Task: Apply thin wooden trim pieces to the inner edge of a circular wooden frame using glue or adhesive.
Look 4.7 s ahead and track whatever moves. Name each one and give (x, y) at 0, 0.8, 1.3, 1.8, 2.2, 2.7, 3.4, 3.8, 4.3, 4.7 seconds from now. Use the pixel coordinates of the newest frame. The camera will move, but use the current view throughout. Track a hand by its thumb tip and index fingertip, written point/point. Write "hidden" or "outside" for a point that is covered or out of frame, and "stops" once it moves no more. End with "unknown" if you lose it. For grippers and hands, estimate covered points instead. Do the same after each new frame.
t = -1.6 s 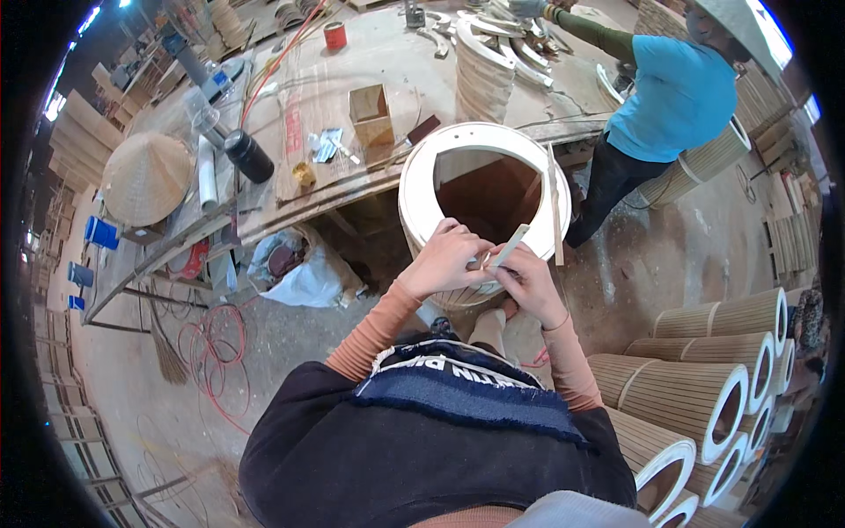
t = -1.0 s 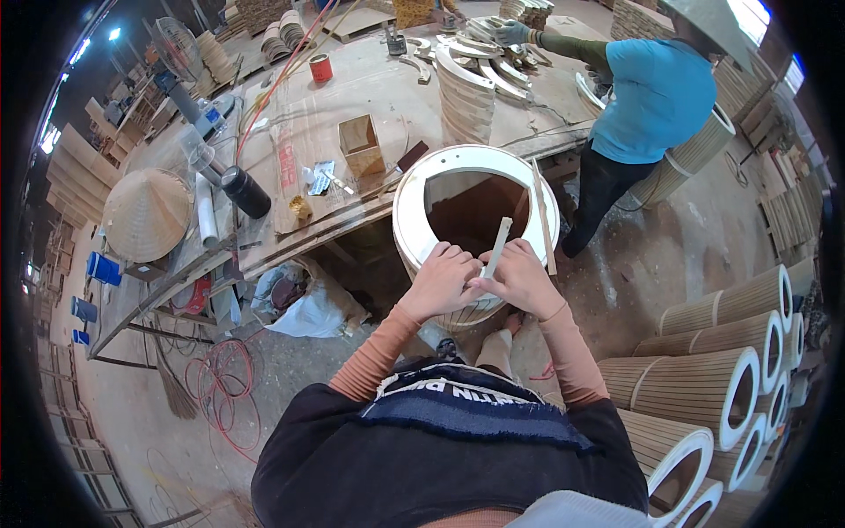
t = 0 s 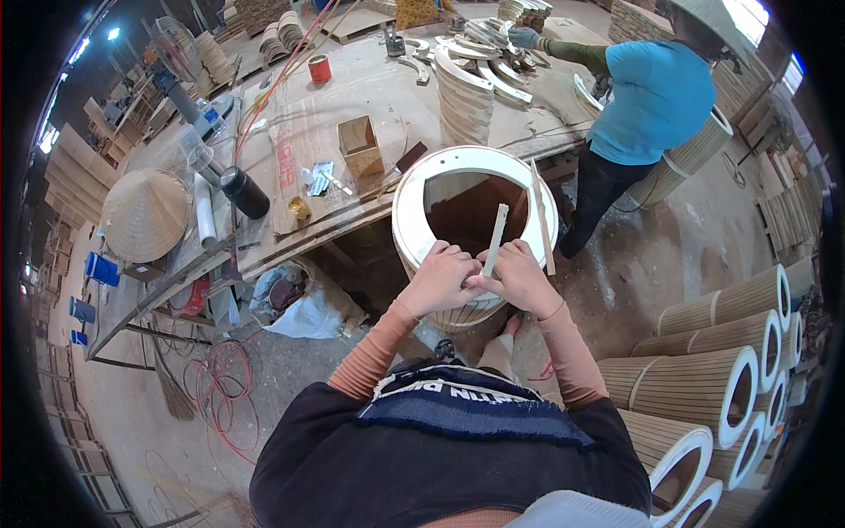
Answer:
short pale wooden strip: (495, 240) (493, 235) (484, 223) (486, 224) (493, 246) (494, 269) (494, 284) (494, 293) (494, 298) (494, 301)
left hand: (483, 288)/(471, 279) (481, 288)/(471, 279) (480, 284)/(468, 277) (484, 287)/(471, 273) (484, 293)/(480, 270) (481, 296)/(499, 259) (482, 297)/(492, 270) stops
right hand: (470, 282)/(489, 269) (470, 280)/(484, 266) (472, 269)/(483, 266) (477, 271)/(483, 259) (482, 280)/(487, 272) (481, 289)/(484, 283) (475, 289)/(482, 284) (477, 296)/(482, 288) stops

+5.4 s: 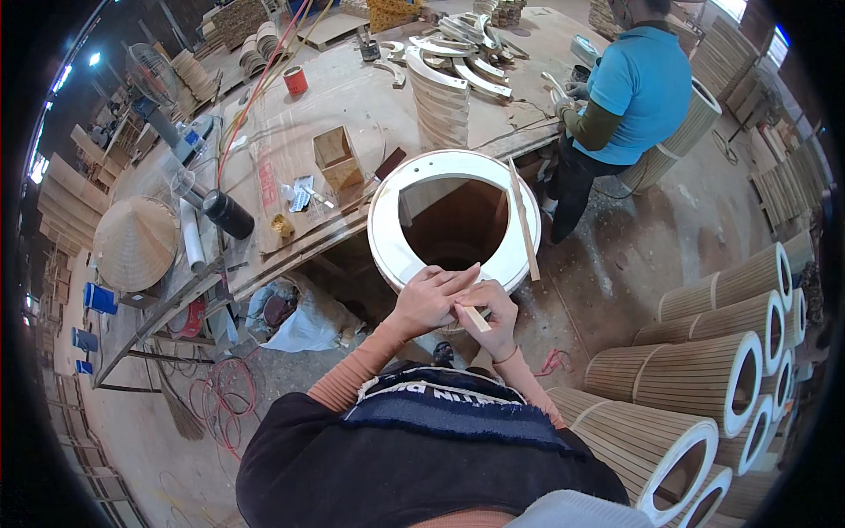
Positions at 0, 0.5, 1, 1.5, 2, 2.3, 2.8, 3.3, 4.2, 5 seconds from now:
short pale wooden strip: (475, 318) (479, 341) (464, 248) (478, 246) (487, 253) (484, 249) (487, 248) (490, 248) (518, 234) (518, 234)
left hand: (464, 307)/(476, 274) (464, 306)/(478, 280) (470, 300)/(469, 285) (471, 301)/(468, 285) (469, 301)/(472, 286) (471, 305)/(471, 284) (467, 304)/(460, 293) stops
right hand: (453, 308)/(463, 303) (456, 318)/(467, 308) (466, 280)/(467, 277) (470, 281)/(473, 279) (469, 288)/(467, 282) (469, 284)/(467, 279) (469, 281)/(468, 275) (469, 282)/(470, 277) (487, 268)/(485, 267) (487, 267)/(485, 268)

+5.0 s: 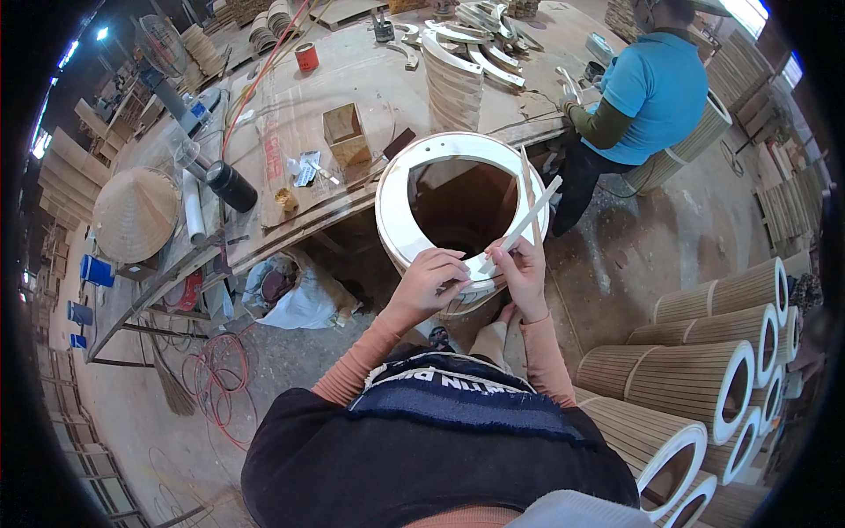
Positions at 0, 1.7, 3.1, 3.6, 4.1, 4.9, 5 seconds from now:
left hand: (465, 285)/(462, 280) (467, 287)/(465, 280) (463, 286)/(460, 278) (461, 288)/(461, 282) (456, 297)/(465, 287) (461, 304)/(478, 284) (460, 305)/(476, 284)

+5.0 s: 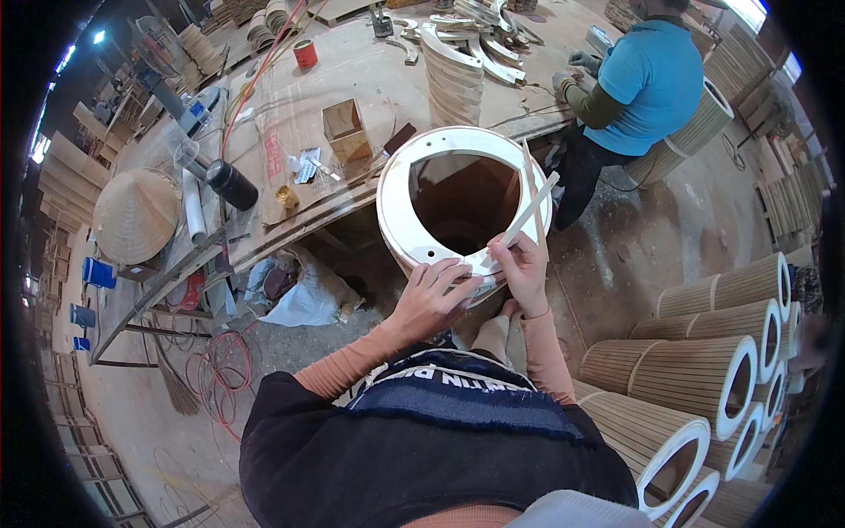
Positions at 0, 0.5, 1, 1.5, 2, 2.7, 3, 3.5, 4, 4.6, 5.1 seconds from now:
short pale wooden strip: (527, 214) (527, 212) (527, 212) (526, 214) (519, 214) (502, 232) (514, 254) (507, 268) (504, 285) (485, 264) (483, 259)
left hand: (463, 301)/(479, 279) (460, 308)/(477, 278) (459, 307)/(476, 277) (455, 299)/(470, 281) (461, 289)/(458, 271) (461, 290)/(458, 271) (458, 296)/(443, 265) (460, 296)/(433, 260) (462, 287)/(444, 253) (495, 266)/(472, 252) (478, 276)/(456, 254)
right hand: (494, 246)/(494, 246) (494, 245)/(493, 245) (494, 245)/(492, 244) (493, 247)/(491, 246) (493, 250)/(490, 246) (484, 266)/(481, 260) (490, 273)/(490, 264) (488, 281)/(487, 277) (488, 286)/(484, 279) (484, 279)/(484, 272) (484, 278)/(485, 270)

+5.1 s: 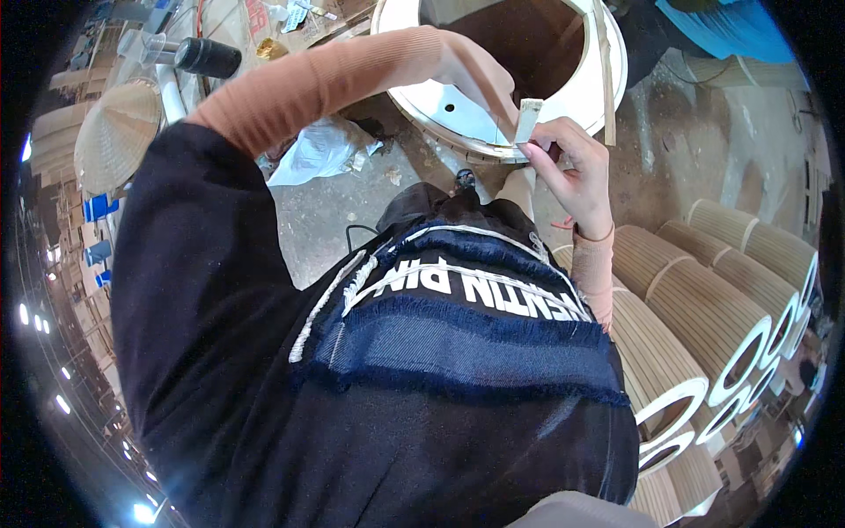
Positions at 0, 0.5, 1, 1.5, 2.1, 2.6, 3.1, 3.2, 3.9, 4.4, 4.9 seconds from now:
short pale wooden strip: (526, 121) (514, 117) (509, 118) (510, 116) (509, 121) (515, 124) (526, 116) (525, 116) (492, 140) stops
left hand: (515, 141)/(486, 105) (515, 143)/(484, 115) (471, 155)/(497, 115) (487, 153)/(497, 108) (479, 149)/(492, 119) (485, 151)/(500, 111) (510, 150)/(507, 130) (510, 150)/(504, 130) (472, 151)/(490, 137) (469, 154)/(490, 145) (467, 154)/(483, 140)

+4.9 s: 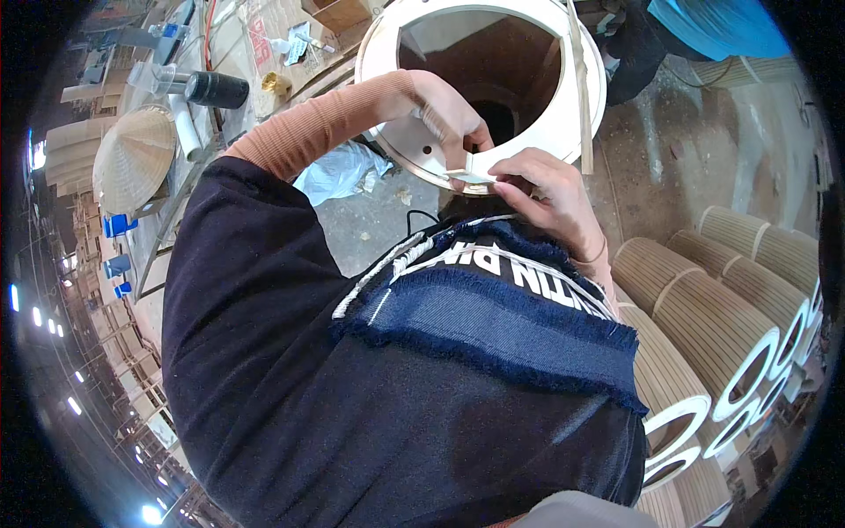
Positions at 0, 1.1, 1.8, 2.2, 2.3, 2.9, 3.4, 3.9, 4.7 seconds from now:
short pale wooden strip: (471, 177) (471, 175) (540, 175) (524, 179) (523, 179) (510, 179) (516, 178) (512, 179) (523, 177)
left hand: (451, 189)/(472, 170) (446, 183)/(484, 153) (448, 192)/(479, 149) (459, 198)/(482, 150) (456, 198)/(482, 148) (462, 195)/(485, 162) (468, 198)/(482, 159) (472, 198)/(484, 162) (476, 201)/(489, 168)

